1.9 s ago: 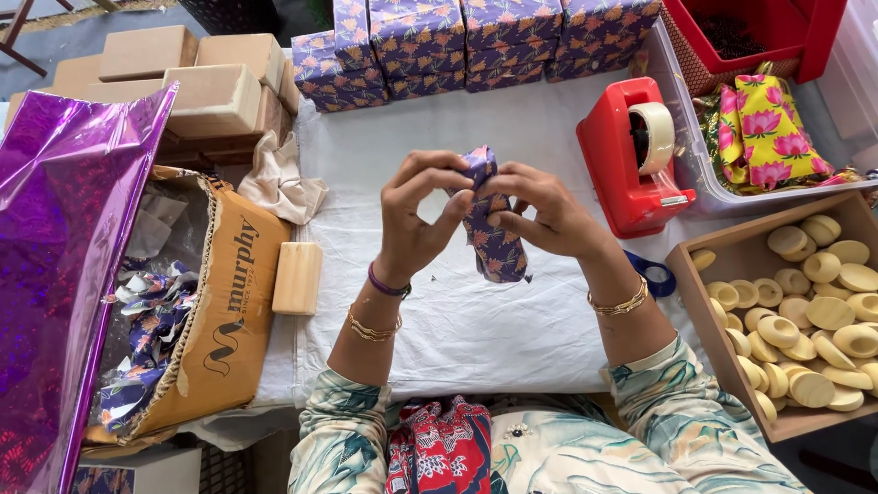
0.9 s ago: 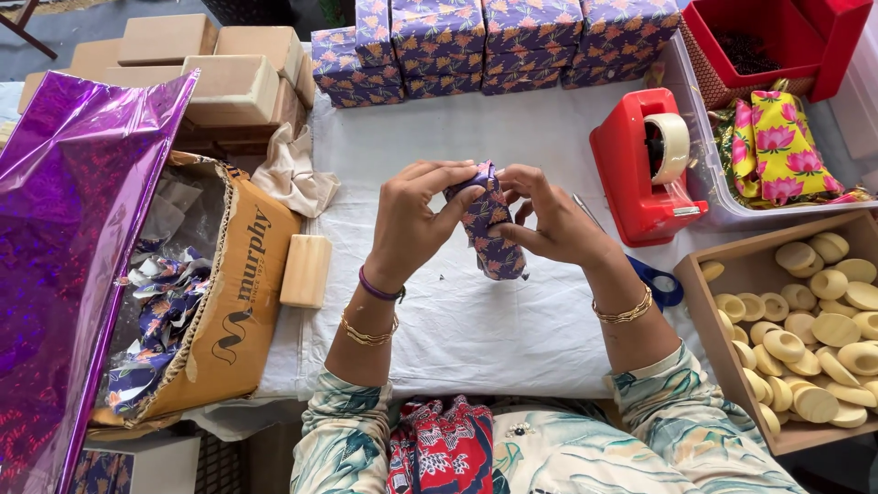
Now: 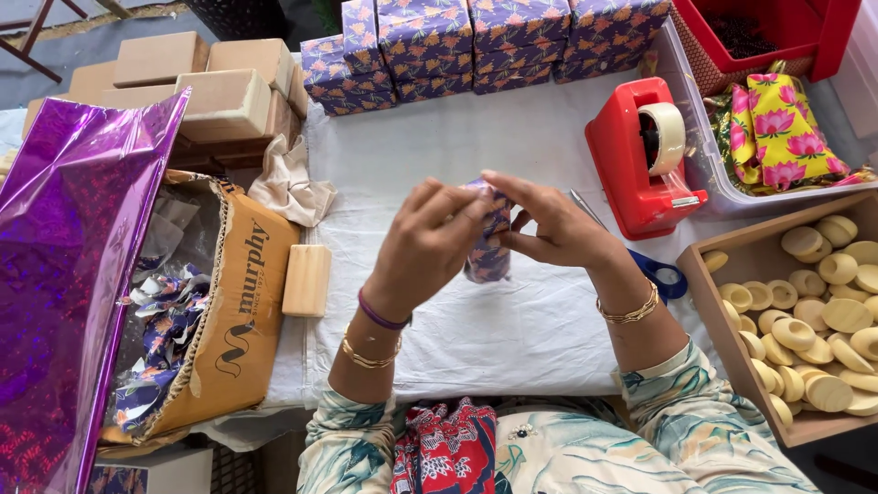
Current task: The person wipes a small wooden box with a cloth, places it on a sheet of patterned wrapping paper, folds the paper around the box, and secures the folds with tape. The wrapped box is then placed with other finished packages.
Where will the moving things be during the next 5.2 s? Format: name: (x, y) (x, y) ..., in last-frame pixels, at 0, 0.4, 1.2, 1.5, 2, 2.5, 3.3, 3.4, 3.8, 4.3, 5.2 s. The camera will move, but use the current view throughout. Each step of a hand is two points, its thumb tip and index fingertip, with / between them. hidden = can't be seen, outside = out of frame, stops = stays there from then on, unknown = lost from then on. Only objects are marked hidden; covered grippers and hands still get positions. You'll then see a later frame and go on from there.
box wrapped in purple floral paper: (488, 233) (493, 228) (492, 243) (489, 245) (490, 244) (490, 227) (459, 102) (458, 104) (461, 104) stops
piece of clear tape: hidden hidden hidden hidden hidden hidden hidden hidden (673, 166) (671, 186) (579, 162)
left hand: (484, 223)/(484, 197) (498, 227)/(489, 186) (461, 221)/(485, 194) (463, 227)/(481, 201) (462, 230)/(472, 215) (489, 217)/(488, 202) (466, 122)/(463, 110) (468, 122)/(464, 111) (472, 124)/(469, 110) (475, 127)/(472, 113) (482, 133)/(475, 115)
right hand: (495, 237)/(487, 170) (509, 238)/(507, 188) (512, 255)/(505, 197) (506, 261)/(495, 199) (503, 261)/(478, 206) (503, 231)/(493, 187) (675, 164)/(684, 164) (676, 172)/(684, 173) (684, 174)/(690, 177) (681, 194)/(738, 165) (675, 224)/(717, 180)

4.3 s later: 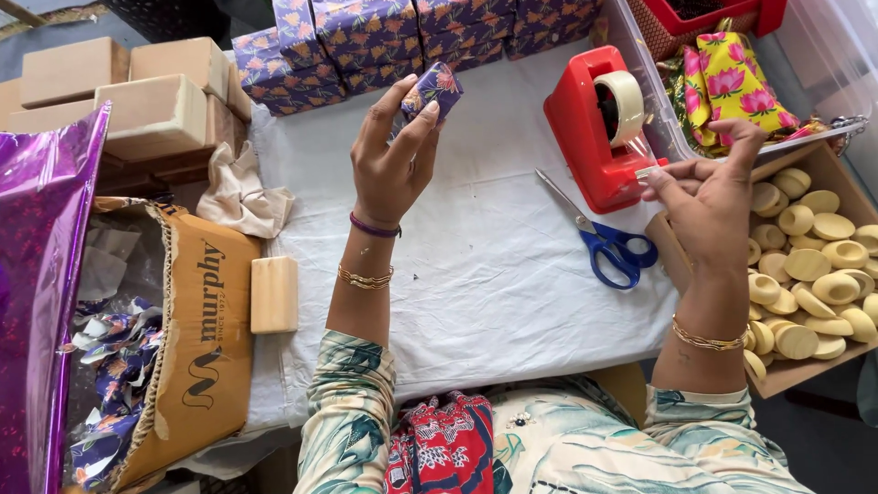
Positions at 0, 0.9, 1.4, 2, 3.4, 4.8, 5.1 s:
box wrapped in purple floral paper: (428, 99) (430, 98) (463, 112) (473, 116) (459, 105) (446, 177) (450, 171)
piece of clear tape: (645, 162) (553, 149) (487, 139) (495, 127) hidden hidden hidden
left hand: (442, 121)/(437, 106) (449, 126)/(440, 109) (475, 141)/(464, 120) (491, 147)/(474, 125) (402, 123)/(365, 113) (458, 189)/(435, 143) (447, 177)/(427, 137)
right hand: (656, 169)/(709, 136) (651, 200)/(690, 152) (497, 130)/(549, 98) (493, 125)/(542, 119) (613, 131)/(651, 59) (460, 192)/(457, 149) (463, 173)/(446, 159)

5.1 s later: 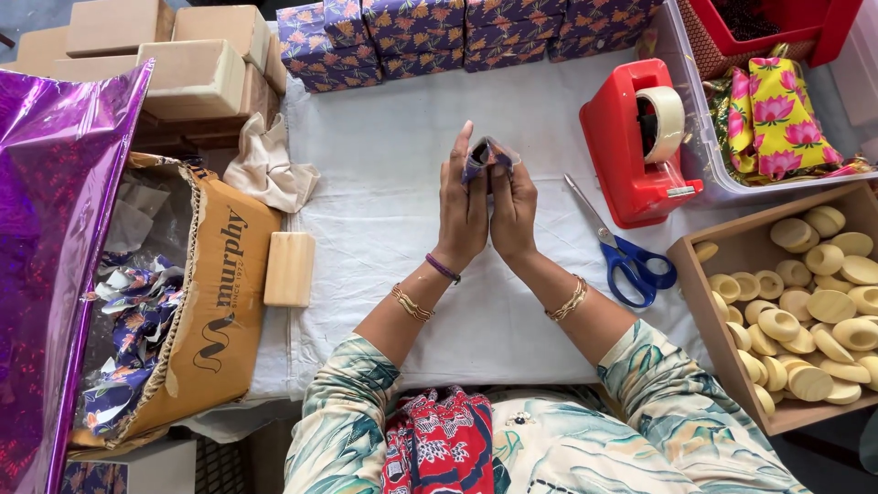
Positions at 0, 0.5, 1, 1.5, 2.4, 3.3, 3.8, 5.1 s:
box wrapped in purple floral paper: (486, 165) (471, 169) (491, 164) (487, 160) (479, 181) (466, 189) (475, 183) (479, 196)
left hand: (482, 171)/(467, 128) (457, 151)/(443, 104) (490, 176)/(465, 117) (480, 170)/(457, 115) (487, 183)/(483, 169) (451, 151)/(469, 140) (469, 171)/(475, 145) (473, 180)/(483, 157)
right hand: (498, 168)/(483, 152) (482, 165)/(476, 142) (498, 149)/(500, 140) (542, 118)/(540, 117) (492, 177)/(502, 163) (461, 204)/(467, 168) (465, 200)/(471, 175) (482, 209)/(487, 178)

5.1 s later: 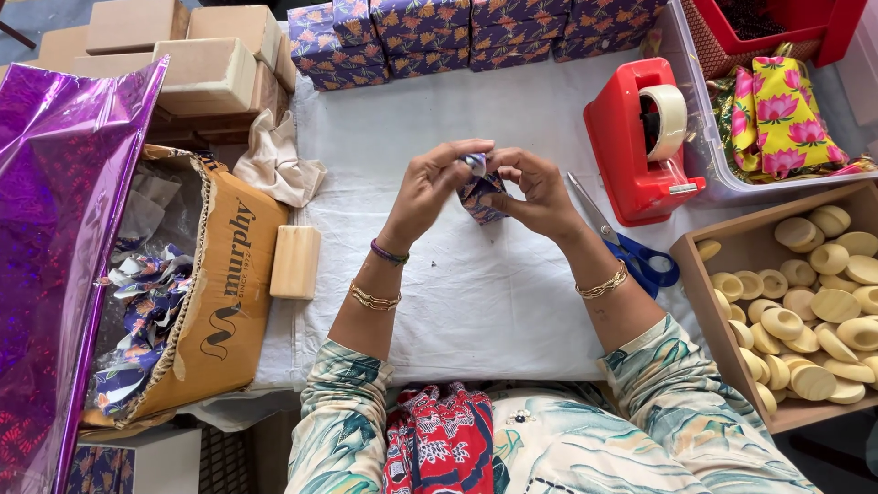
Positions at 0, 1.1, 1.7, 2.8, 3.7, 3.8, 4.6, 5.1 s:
left hand: (475, 173)/(485, 151) (491, 181)/(486, 169) (475, 165)/(482, 155) (476, 193)/(487, 178) (488, 189)/(478, 150) (488, 189)/(478, 152) (492, 196)/(479, 162) (491, 197)/(477, 164)
right hand: (484, 202)/(489, 172) (484, 202)/(492, 169) (483, 192)/(482, 172) (490, 186)/(490, 179) (492, 186)/(491, 181) (503, 178)/(500, 167) (681, 170)/(689, 171) (702, 174)/(748, 148)

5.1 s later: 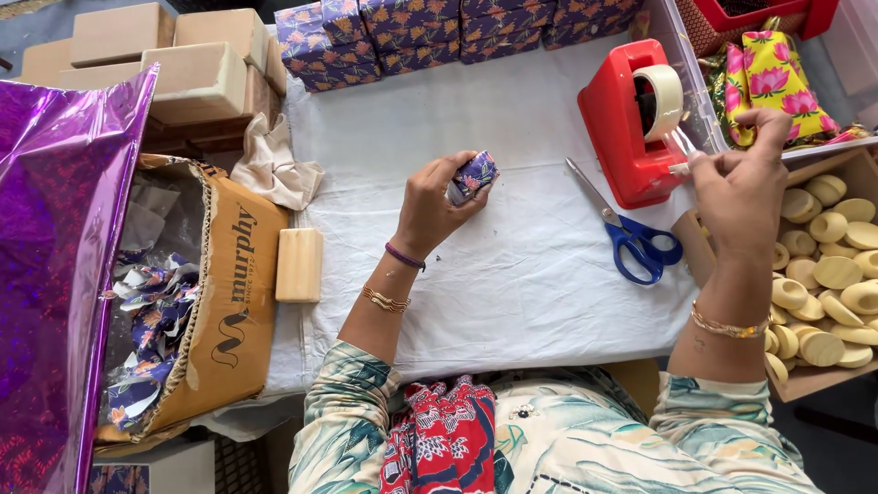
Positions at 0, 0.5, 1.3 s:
piece of clear tape: (685, 145) (598, 148) (468, 151)
left hand: (490, 187)/(475, 155) (487, 180)/(470, 151) (454, 161)/(459, 133)
right hand: (698, 155)/(743, 126) (695, 180)/(728, 147) (468, 153)/(471, 151)

